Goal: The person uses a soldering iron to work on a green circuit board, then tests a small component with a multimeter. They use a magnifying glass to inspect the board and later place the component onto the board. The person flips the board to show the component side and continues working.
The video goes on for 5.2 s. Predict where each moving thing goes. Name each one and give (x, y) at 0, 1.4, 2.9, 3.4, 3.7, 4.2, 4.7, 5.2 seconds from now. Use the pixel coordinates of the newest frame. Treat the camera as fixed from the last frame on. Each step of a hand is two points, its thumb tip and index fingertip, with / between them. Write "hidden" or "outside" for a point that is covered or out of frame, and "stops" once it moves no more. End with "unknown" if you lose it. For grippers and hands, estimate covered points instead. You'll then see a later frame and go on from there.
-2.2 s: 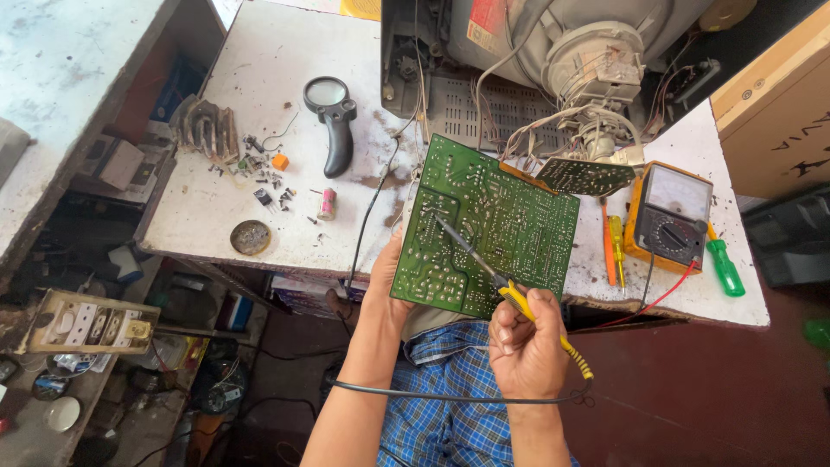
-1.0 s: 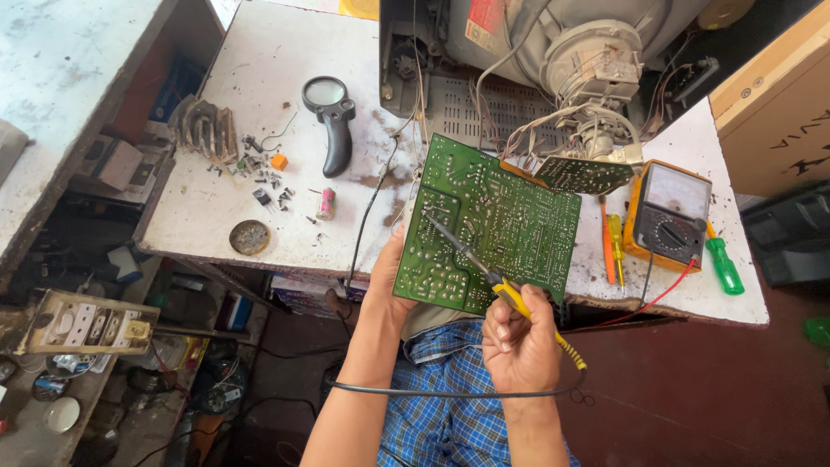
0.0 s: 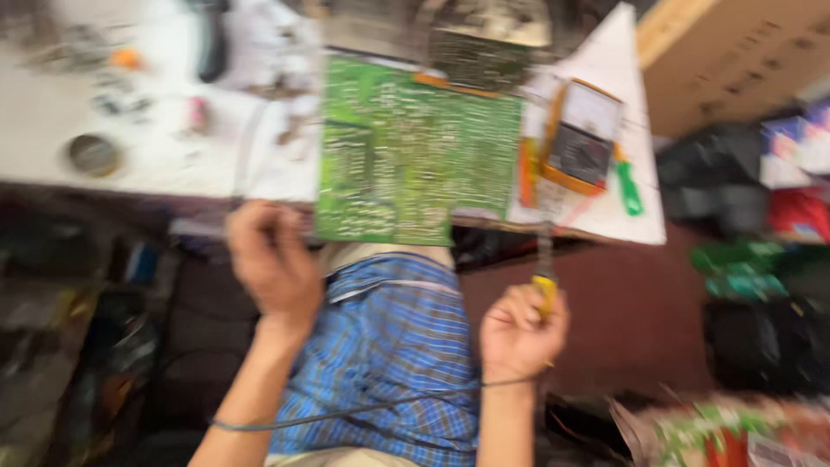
yellow soldering iron: (545, 288) (528, 290) (157, 159) (445, 246) (434, 239) (440, 239) (440, 239) (547, 279)
left hand: (284, 215)/(279, 215) (228, 165)/(222, 155) (301, 316)/(309, 311) (328, 288)/(322, 275) (330, 247)/(323, 237) (331, 247)/(331, 241) (330, 249)/(334, 241) (305, 243)/(313, 236)
right hand: (564, 291)/(547, 295) (560, 299)/(537, 300) (144, 148)/(174, 166) (461, 243)/(459, 254) (448, 238)/(445, 248) (457, 234)/(449, 247) (456, 228)/(450, 237) (563, 275)/(545, 279)

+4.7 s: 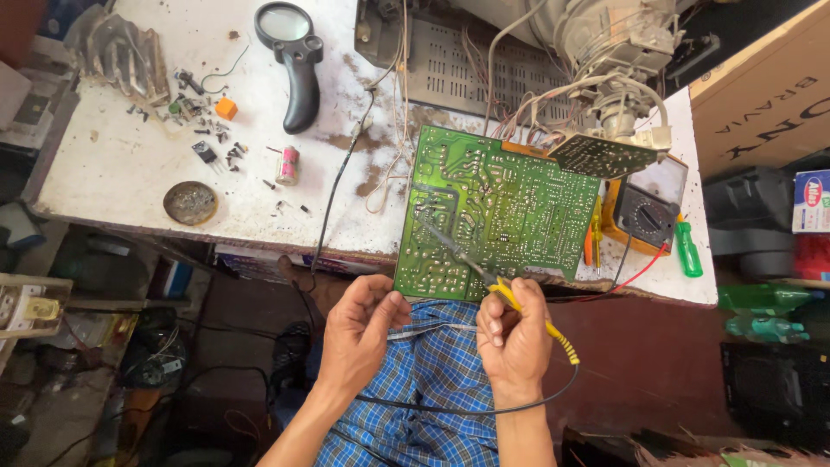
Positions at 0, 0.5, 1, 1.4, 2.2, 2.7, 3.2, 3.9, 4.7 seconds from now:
yellow soldering iron: (504, 292) (598, 331) (602, 337) (489, 294) (485, 304) (482, 300) (487, 295) (500, 296) (513, 311)
left hand: (396, 296)/(399, 288) (373, 290)/(380, 283) (365, 289)/(370, 284) (371, 285)/(373, 278) stops
right hand: (522, 282)/(515, 291) (615, 329)/(597, 331) (630, 340)/(617, 349) (501, 297)/(498, 292) (490, 304)/(496, 299) (491, 300)/(491, 302) (502, 294)/(496, 304) (521, 291)/(508, 300) (533, 314)/(532, 318)

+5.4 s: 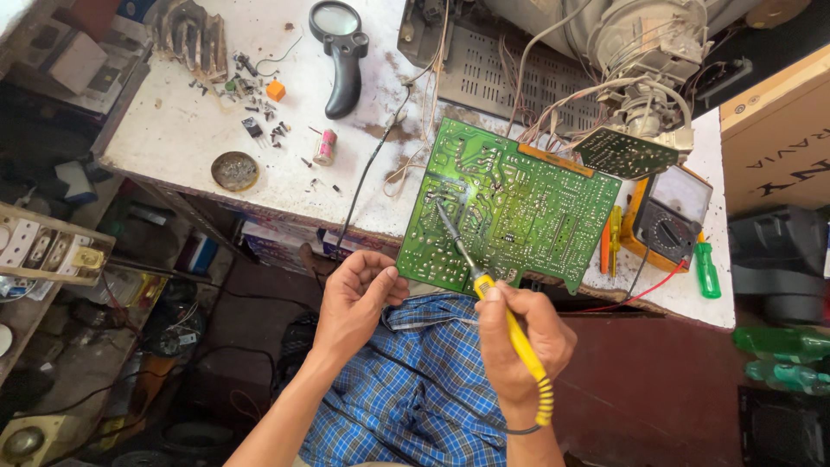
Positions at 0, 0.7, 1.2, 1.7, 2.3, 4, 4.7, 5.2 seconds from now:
yellow soldering iron: (488, 288) (238, 264) (156, 113) hidden hidden (150, 122) hidden hidden
red multimeter probe: hidden hidden hidden hidden hidden hidden outside (616, 404)
black multimeter probe: hidden hidden hidden hidden hidden hidden (482, 294) (575, 384)
left hand: (392, 269)/(395, 268) (261, 284)/(273, 271) (157, 115)/(152, 124) unknown
right hand: (494, 290)/(497, 290) (301, 350)/(321, 295) (599, 334)/(609, 326) (560, 277)/(564, 275) (579, 388)/(575, 369) (575, 302)/(568, 283) outside (589, 400)/(581, 374)

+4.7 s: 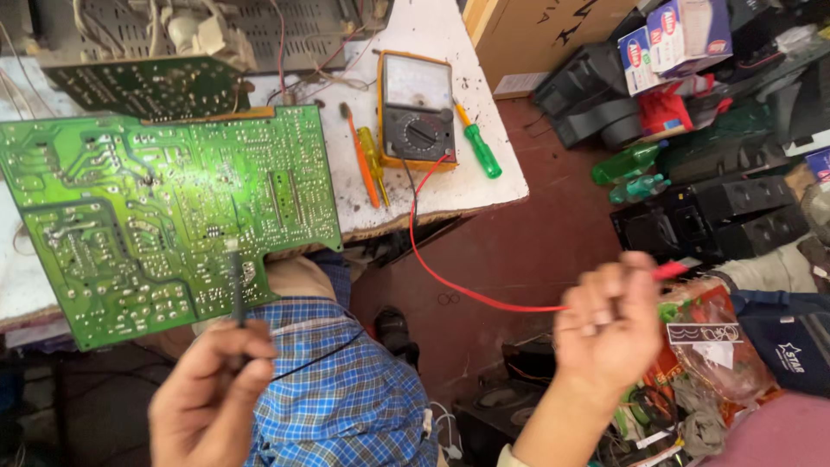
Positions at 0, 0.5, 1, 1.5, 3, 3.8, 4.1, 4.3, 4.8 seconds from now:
red multimeter probe: (664, 271) (435, 335) (430, 327) (427, 304) (413, 323) (386, 329) stops
black multimeter probe: (237, 305) (391, 336) (408, 314) (416, 296) (378, 339) stops
left hand: (263, 368)/(260, 349) (392, 397)/(394, 390) (356, 304)/(368, 303) (375, 322)/(377, 309) (363, 305)/(367, 304) stops
right hand: (650, 279)/(633, 261) (405, 347)/(396, 323) (406, 331)/(403, 309) (395, 312)/(392, 310) (412, 326)/(407, 307) (392, 337)/(387, 314) stops

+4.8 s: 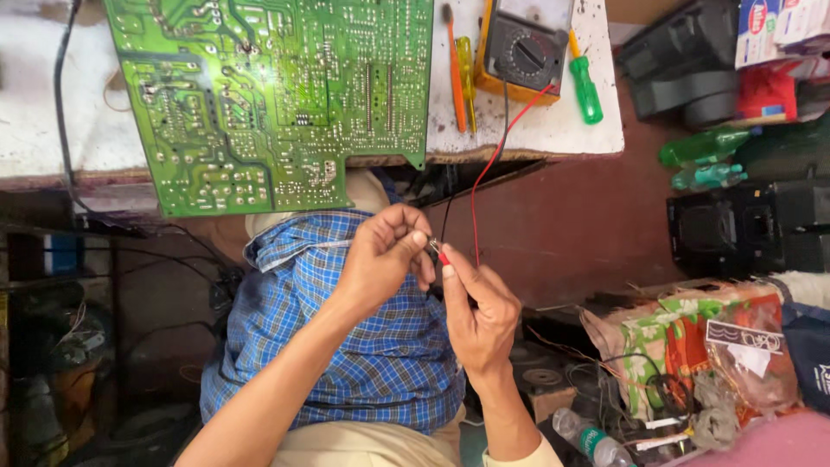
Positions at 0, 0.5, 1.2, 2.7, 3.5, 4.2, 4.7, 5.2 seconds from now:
red multimeter probe: (444, 258) (439, 257) (446, 296) (435, 255) (431, 255) (435, 255) (428, 262) (435, 253)
black multimeter probe: (431, 263) (429, 274) (440, 267) (445, 265) (438, 270) (443, 264) (437, 262) (457, 275)
right hand: (450, 268)/(449, 245) (448, 269)/(447, 244) (460, 280)/(440, 282) (457, 270)/(455, 247) (452, 271)/(447, 246) (455, 272)/(450, 246) (451, 271)/(444, 245) (484, 267)/(485, 242)

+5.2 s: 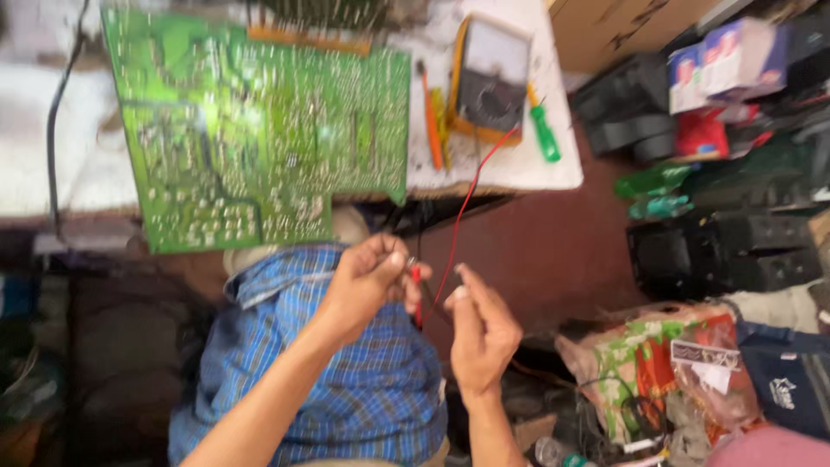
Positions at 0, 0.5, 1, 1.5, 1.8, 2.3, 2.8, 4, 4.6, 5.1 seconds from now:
red multimeter probe: (415, 283) (415, 282) (416, 287) (415, 286) (412, 285) (412, 285) (411, 286) (448, 258) (432, 282) (427, 282)
black multimeter probe: (437, 304) (435, 286) (426, 296) (424, 297) (420, 297) (419, 296) (419, 298) (417, 275) stops
right hand: (462, 295)/(463, 271) (444, 295)/(442, 273) (437, 298)/(430, 273) (435, 299)/(430, 273) (432, 300)/(428, 273) (430, 300)/(426, 271) (431, 302)/(425, 274) (423, 280)/(427, 273) (440, 291)/(438, 267) (437, 296)/(431, 268)

